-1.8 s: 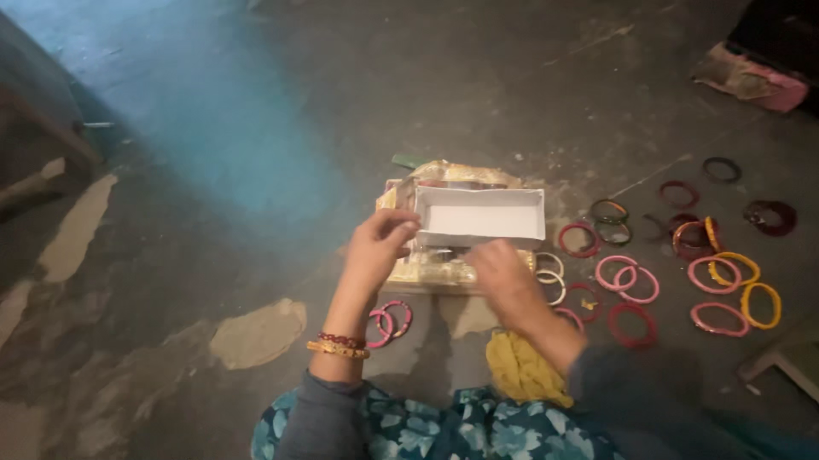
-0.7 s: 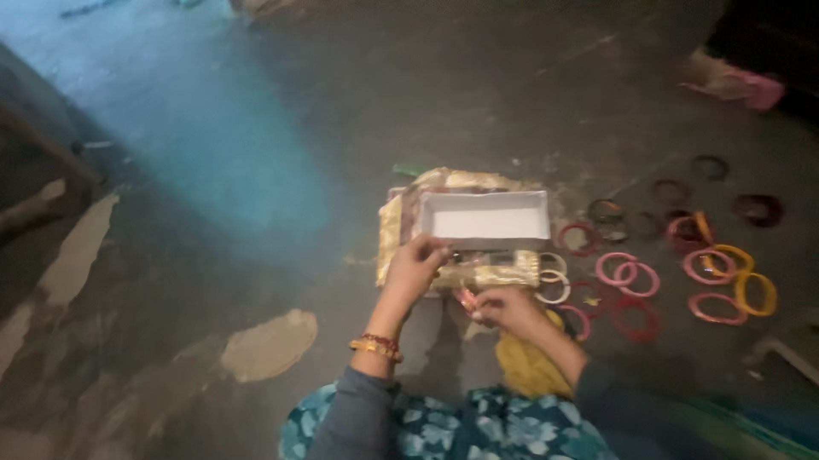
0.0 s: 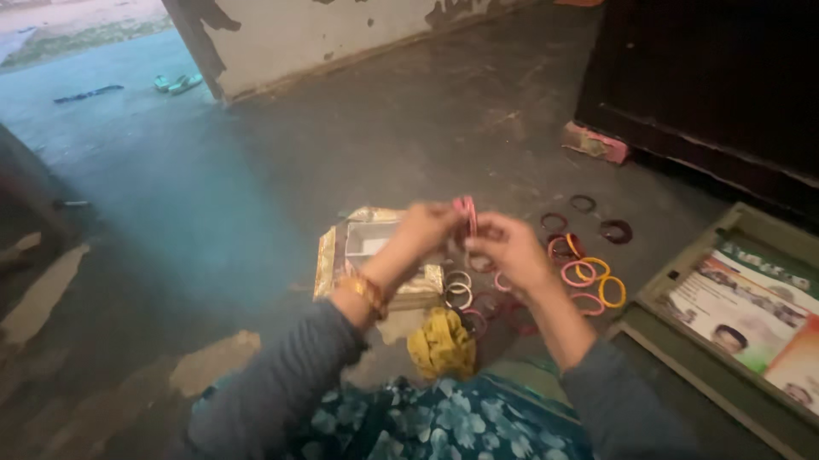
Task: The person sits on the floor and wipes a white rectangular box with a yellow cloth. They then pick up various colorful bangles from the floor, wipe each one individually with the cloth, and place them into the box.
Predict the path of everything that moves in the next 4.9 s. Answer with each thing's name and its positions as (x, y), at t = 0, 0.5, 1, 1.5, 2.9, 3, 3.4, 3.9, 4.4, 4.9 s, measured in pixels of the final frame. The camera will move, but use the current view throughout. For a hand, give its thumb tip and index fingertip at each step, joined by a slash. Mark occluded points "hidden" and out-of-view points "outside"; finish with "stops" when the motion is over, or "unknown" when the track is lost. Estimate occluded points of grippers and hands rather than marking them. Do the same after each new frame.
pair of bright pink decorated bangles: (467, 217) (481, 144) (474, 225) (494, 303) (463, 314) stops
red bangles with gold beads: (520, 317) (520, 317) (520, 317) (520, 317) (517, 331) (516, 329) (469, 289) (452, 291) (446, 292) (461, 280)
thin red bangle: (494, 308) (494, 308) (494, 308) (494, 308) (494, 308) (494, 308) (488, 313) (481, 319) (482, 325) (477, 294)
plain pink bangle: (472, 322) (472, 322) (472, 322) (472, 322) (472, 322) (472, 322) (472, 322) (472, 322) (490, 319) (485, 264)
left hand: (462, 209)/(465, 224) (487, 115)/(484, 142) (473, 232)/(477, 237) (483, 324)/(478, 319) (446, 338)/(464, 324) (446, 336)/(460, 325) (463, 321)/(458, 316) (444, 316)/(443, 322) (441, 316)/(438, 323) (456, 308)/(460, 308)
right hand: (469, 243)/(464, 226) (476, 159)/(472, 145) (494, 253)/(488, 241) (547, 318)/(543, 309) (529, 333)/(527, 336) (525, 332)/(521, 331) (479, 309)/(472, 303) (479, 345)/(484, 342) (485, 342)/(486, 334) (482, 314)/(475, 309)

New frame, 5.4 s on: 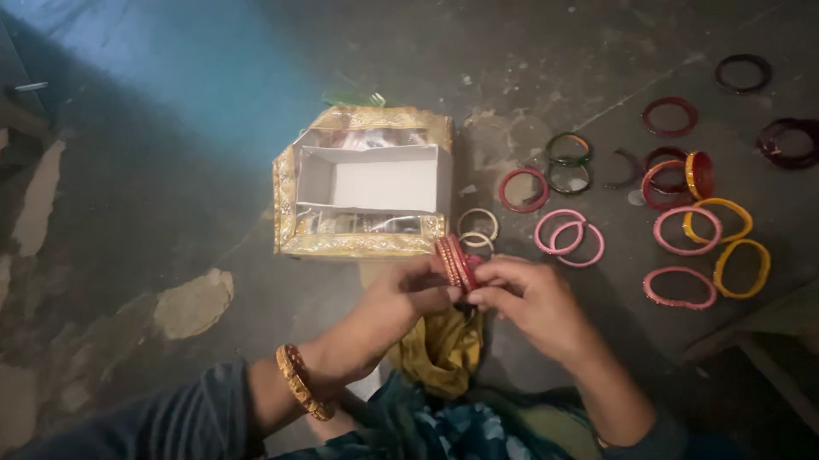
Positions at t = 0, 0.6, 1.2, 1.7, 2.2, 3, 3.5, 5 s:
yellow cloth: (438, 353) (438, 353) (438, 353) (438, 353) (438, 353) (438, 353) (431, 337) (466, 293)
red bangles with gold beads: (449, 262) (436, 263) (406, 156) (424, 162) (433, 164) (468, 152) stops
thin red bangle: (463, 264) (523, 262) (511, 275) (496, 217) (510, 192) (459, 247) (396, 309) (483, 214)
plain pink bangle: (468, 264) (516, 265) (510, 275) (490, 199) (498, 166) (458, 244) (365, 344) (460, 185)
left hand: (450, 297)/(466, 280) (448, 287)/(443, 296) (401, 181)/(406, 177) (424, 193)/(425, 193) (436, 211)/(427, 183) (460, 249)/(456, 253) (434, 264)/(432, 265) (488, 221)/(470, 173)
right hand: (474, 296)/(470, 288) (515, 286)/(523, 278) (515, 294)/(517, 291) (497, 265)/(503, 253) (508, 245)/(501, 236) (464, 280)/(469, 261) (467, 314)/(437, 289) (515, 239)/(499, 203)

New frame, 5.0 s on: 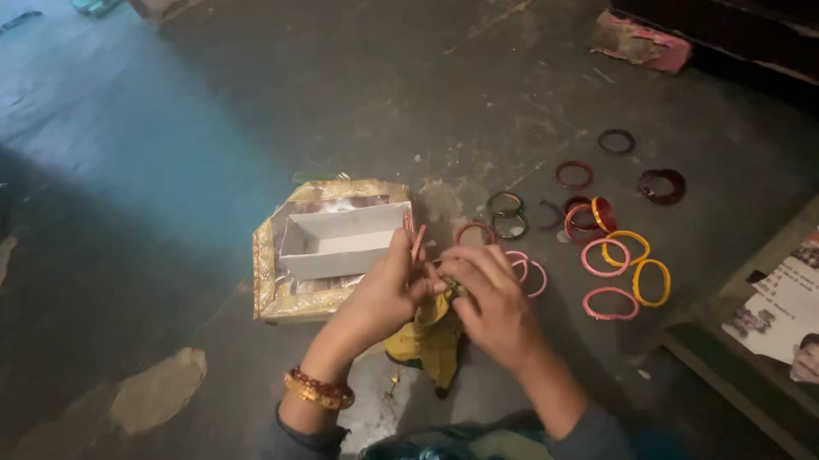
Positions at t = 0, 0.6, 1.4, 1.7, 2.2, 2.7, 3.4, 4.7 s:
yellow cloth: (426, 340) (445, 333) (470, 345) (479, 299) (472, 339) (491, 314) (480, 325) (480, 343)
thin red bangle: (431, 264) (476, 260) (456, 261) (472, 253) (421, 268) (447, 273) hidden (463, 284)
plain pink bangle: (417, 245) (429, 248) (427, 248) (434, 241) (420, 237) hidden hidden hidden
left hand: (438, 282)/(419, 244) (470, 278)/(452, 232) (452, 278)/(445, 245) (461, 279)/(454, 230) (434, 278)/(431, 257) (470, 276)/(459, 276) (461, 266)/(459, 255) (453, 289)/(464, 257)
right hand: (462, 295)/(445, 267) (477, 272)/(475, 243) (481, 278)/(480, 240) (474, 271)/(475, 237) (503, 278)/(484, 245) (520, 240)/(520, 222) (479, 292)/(457, 241) (499, 274)/(479, 252)

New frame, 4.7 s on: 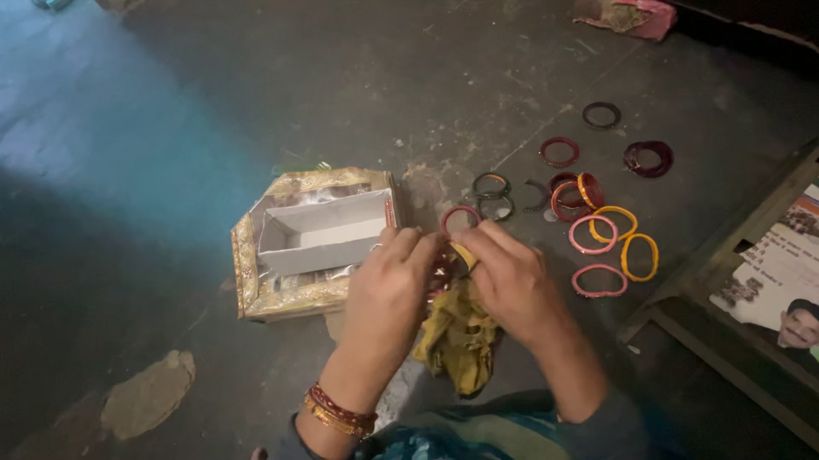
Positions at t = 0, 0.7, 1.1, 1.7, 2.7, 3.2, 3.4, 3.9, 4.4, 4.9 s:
thin red bangle: (440, 271) (453, 273) (446, 275) (434, 277) (432, 289) (432, 299) (400, 272) (403, 278) (409, 287) (388, 295)
plain pink bangle: hidden (455, 236) (449, 236) (440, 235) (436, 248) (443, 260) (418, 246) (418, 253) (417, 269) (394, 280)
left hand: (431, 277)/(439, 243) (444, 262)/(450, 239) (434, 259)/(439, 242) (432, 267)/(417, 215) (428, 258)/(425, 230) (432, 259)/(437, 234) (417, 240)/(415, 221) (407, 242)/(414, 219) (417, 245)/(424, 222) (407, 241)/(423, 229)
right hand: (478, 259)/(456, 237) (500, 241)/(478, 207) (487, 247)/(466, 220) (475, 262)/(453, 247) (462, 268)/(442, 265) (457, 273)/(440, 277) (455, 278)/(432, 269) (448, 280)/(429, 274) (456, 290)/(431, 280) (455, 275)/(452, 249)

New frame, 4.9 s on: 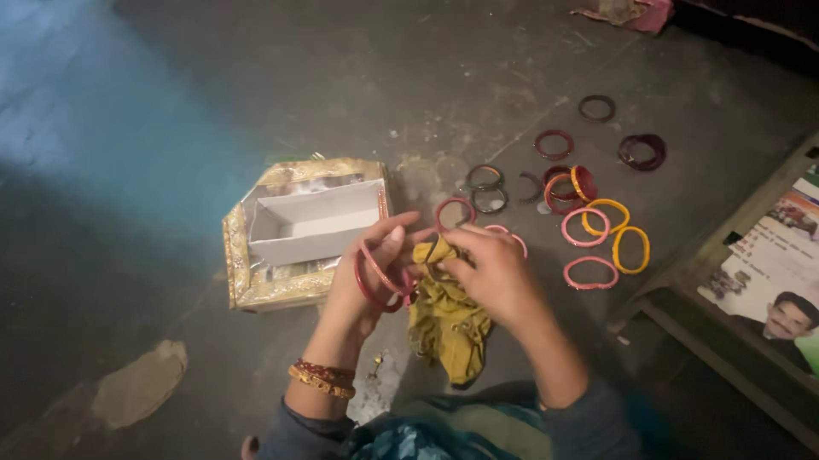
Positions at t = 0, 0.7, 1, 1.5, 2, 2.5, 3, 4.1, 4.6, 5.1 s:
yellow cloth: (448, 313) (448, 325) (448, 325) (448, 325) (448, 325) (448, 325) (448, 325) (458, 351) (456, 343) (456, 343)
thin red bangle: (377, 284) (394, 276) (403, 281) (379, 267) (359, 232) (337, 200) (368, 209) (376, 208) stops
plain pink bangle: (384, 268) (403, 261) (440, 254) (399, 237) (365, 224) (342, 196) (373, 208) (381, 207) stops
dark red bangle: (454, 215) (454, 215) (454, 215) (454, 215) (454, 215) (454, 215) (454, 215) (454, 215) (451, 215) (443, 249)
left hand: (396, 229)/(414, 216) (394, 258)/(406, 234) (402, 265)/(419, 246) (381, 252)/(389, 251) (356, 223)/(360, 220) (343, 191)/(347, 187) (368, 197)/(354, 205) (373, 230)/(376, 223) (402, 262)/(401, 254) (410, 268)/(409, 255)
right hand: (446, 264)/(444, 237) (428, 270)/(413, 266) (457, 247)/(448, 235) (457, 247)/(449, 235) (494, 222)/(484, 209) (471, 225)/(461, 216) (465, 230)/(457, 220) (460, 303)/(471, 284) (458, 257)/(446, 234) (452, 258)/(455, 252)

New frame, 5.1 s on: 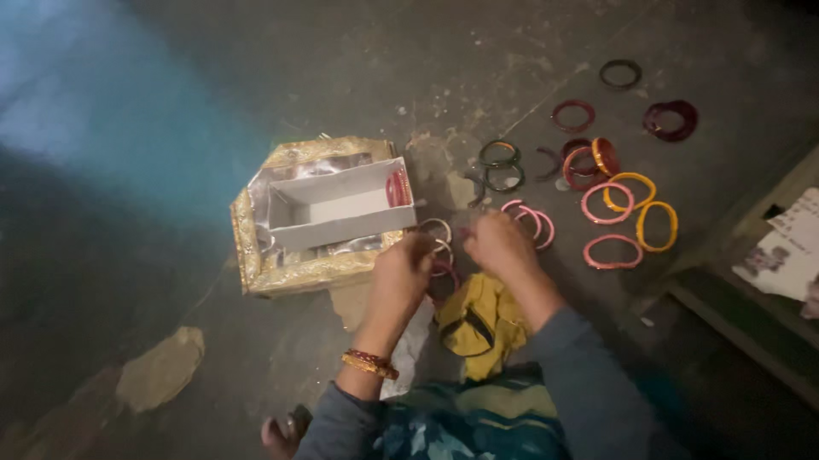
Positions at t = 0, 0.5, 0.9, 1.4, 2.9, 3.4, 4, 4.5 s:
yellow cloth: (480, 325) (487, 321) (488, 290) (483, 310) (498, 298) (497, 294) (499, 296) (506, 309)
dark red bangle: (466, 234) (453, 258) (447, 262) (446, 255) (471, 220) (467, 227) (471, 232) (464, 243)
left hand: (431, 253)/(429, 239) (438, 247)/(440, 245) (436, 240)/(435, 240) (441, 248)/(441, 229) (458, 243)/(470, 236) (455, 247)/(467, 247) (453, 242)/(467, 251) (449, 258)/(462, 261)
right hand: (472, 242)/(475, 236) (498, 268)/(486, 263) (506, 219)/(496, 203) (462, 238)/(452, 218) (465, 224)/(453, 223) (472, 226)/(468, 206) (473, 223)/(473, 203) (467, 234)/(459, 216)

